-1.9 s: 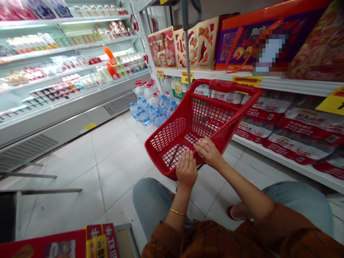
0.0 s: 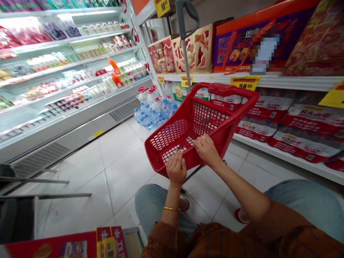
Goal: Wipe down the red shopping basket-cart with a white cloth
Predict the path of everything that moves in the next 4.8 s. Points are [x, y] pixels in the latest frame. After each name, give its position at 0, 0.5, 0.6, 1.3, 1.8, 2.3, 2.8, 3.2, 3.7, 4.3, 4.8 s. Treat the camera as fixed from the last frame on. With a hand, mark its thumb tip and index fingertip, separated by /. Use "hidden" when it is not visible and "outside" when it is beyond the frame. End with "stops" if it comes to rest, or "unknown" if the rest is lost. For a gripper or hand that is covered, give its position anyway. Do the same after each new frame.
small white cloth: [196, 144] [196, 143] [199, 142] [203, 139] [205, 138] [210, 136] [207, 137] [214, 131] [209, 134] [220, 125] [216, 129]
left hand: [183, 160]/[183, 151] [197, 154]/[195, 143] [199, 155]/[197, 144] [201, 155]/[200, 145] [200, 155]/[200, 145] [200, 154]/[200, 145] [200, 155]/[199, 145] [197, 155]/[198, 145] [206, 142]/[207, 135] [209, 140]/[209, 134] [209, 140]/[208, 135]
right hand: [195, 145]/[191, 142] [197, 149]/[191, 144] [200, 149]/[194, 144] [203, 143]/[198, 138] [205, 143]/[200, 139] [208, 138]/[204, 133] [206, 142]/[202, 139] [212, 133]/[208, 133] [208, 137]/[204, 135] [219, 131]/[214, 129] [213, 134]/[209, 130]

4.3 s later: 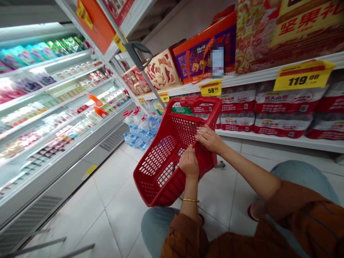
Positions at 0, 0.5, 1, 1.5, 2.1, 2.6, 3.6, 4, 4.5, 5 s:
small white cloth: [198, 133] [196, 138] [199, 134] [203, 129] [203, 128] [212, 115] [215, 134] [218, 128] [214, 136] [215, 138]
left hand: [193, 150]/[191, 144] [192, 150]/[191, 145] [192, 151]/[191, 145] [192, 150]/[191, 146] [197, 141]/[199, 132] [197, 142]/[201, 132] [201, 139]/[208, 131] [208, 135]/[217, 129] stops
right hand: [199, 139]/[194, 138] [194, 144]/[190, 141] [198, 140]/[194, 138] [202, 132]/[197, 130] [203, 135]/[197, 134] [209, 116]/[205, 115] [216, 131]/[216, 125] [222, 124]/[218, 122] [217, 132]/[213, 128] [218, 133]/[213, 131]

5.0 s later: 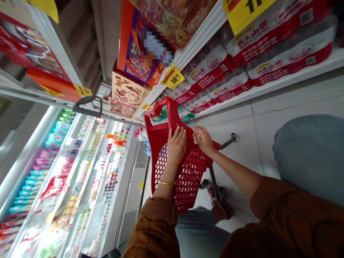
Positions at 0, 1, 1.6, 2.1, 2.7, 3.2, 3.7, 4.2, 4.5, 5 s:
small white cloth: [196, 136] [198, 137] [195, 137] [205, 139] [200, 139] [208, 143] [201, 139] [206, 145] [198, 143] [192, 143]
left hand: [185, 139]/[187, 130] [185, 142]/[186, 130] [190, 144]/[190, 133] [190, 144]/[190, 132] [193, 147]/[195, 136] [194, 148]/[197, 138] [197, 148]/[199, 140] [192, 147]/[194, 139] [186, 149]/[186, 141] [188, 149]/[188, 143]
right hand: [194, 130]/[191, 128] [198, 137]/[195, 131] [195, 137]/[192, 130] [205, 138]/[205, 132] [201, 138]/[198, 132] [208, 142]/[207, 137] [202, 139]/[199, 134] [206, 142]/[204, 139] [197, 142]/[196, 138] [192, 149]/[192, 140]

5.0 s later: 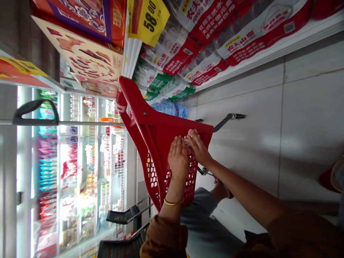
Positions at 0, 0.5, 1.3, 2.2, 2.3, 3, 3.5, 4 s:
small white cloth: [189, 138] [199, 141] [182, 140] [166, 141] [164, 141] [158, 142] [172, 143] [179, 147]
left hand: [184, 148]/[184, 138] [186, 150]/[186, 138] [180, 155]/[179, 142] [168, 156]/[167, 143] [165, 156]/[165, 143] [164, 158]/[162, 146] [166, 161]/[165, 148] [167, 164]/[165, 151]
right hand: [190, 145]/[188, 137] [199, 147]/[196, 138] [183, 146]/[176, 137] [172, 144]/[162, 136] [170, 143]/[159, 135] [162, 147]/[152, 139] [173, 151]/[165, 143] [175, 162]/[171, 150]

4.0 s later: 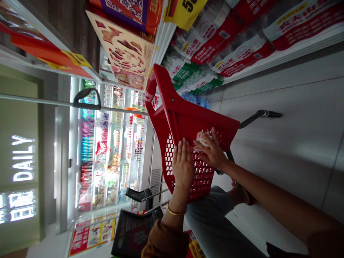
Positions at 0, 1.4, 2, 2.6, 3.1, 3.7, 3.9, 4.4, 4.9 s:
small white cloth: [203, 140] [199, 146] [216, 145] [209, 147] [219, 146] [217, 149] [216, 151] [210, 155] [199, 154]
left hand: [188, 155]/[187, 141] [191, 163]/[192, 150] [195, 165]/[197, 151] [203, 163]/[205, 151] [203, 163]/[205, 152] [204, 165]/[205, 155] [202, 166]/[204, 156] [197, 166]/[200, 155] [195, 167]/[196, 155]
right hand: [196, 154]/[193, 141] [199, 156]/[194, 148] [216, 152]/[211, 144] [208, 156]/[203, 148] [216, 153]/[212, 144] [217, 157]/[213, 148] [215, 158]/[212, 149] [209, 162]/[205, 154] [200, 163]/[195, 154]

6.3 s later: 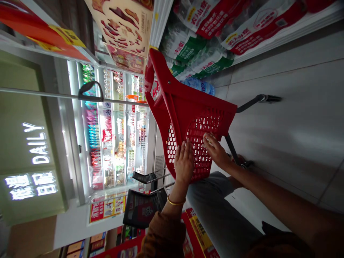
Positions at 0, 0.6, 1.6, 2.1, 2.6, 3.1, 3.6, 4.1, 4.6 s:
small white cloth: [207, 139] [188, 139] [183, 140] [196, 140] [203, 141] [190, 145] [201, 146] [207, 146] [198, 146]
right hand: [205, 147]/[202, 138] [189, 147]/[183, 138] [187, 147]/[181, 139] [195, 147]/[191, 139] [202, 148]/[199, 139] [191, 153]/[186, 145] [201, 154]/[197, 145] [205, 153]/[201, 144] [198, 154]/[193, 146]

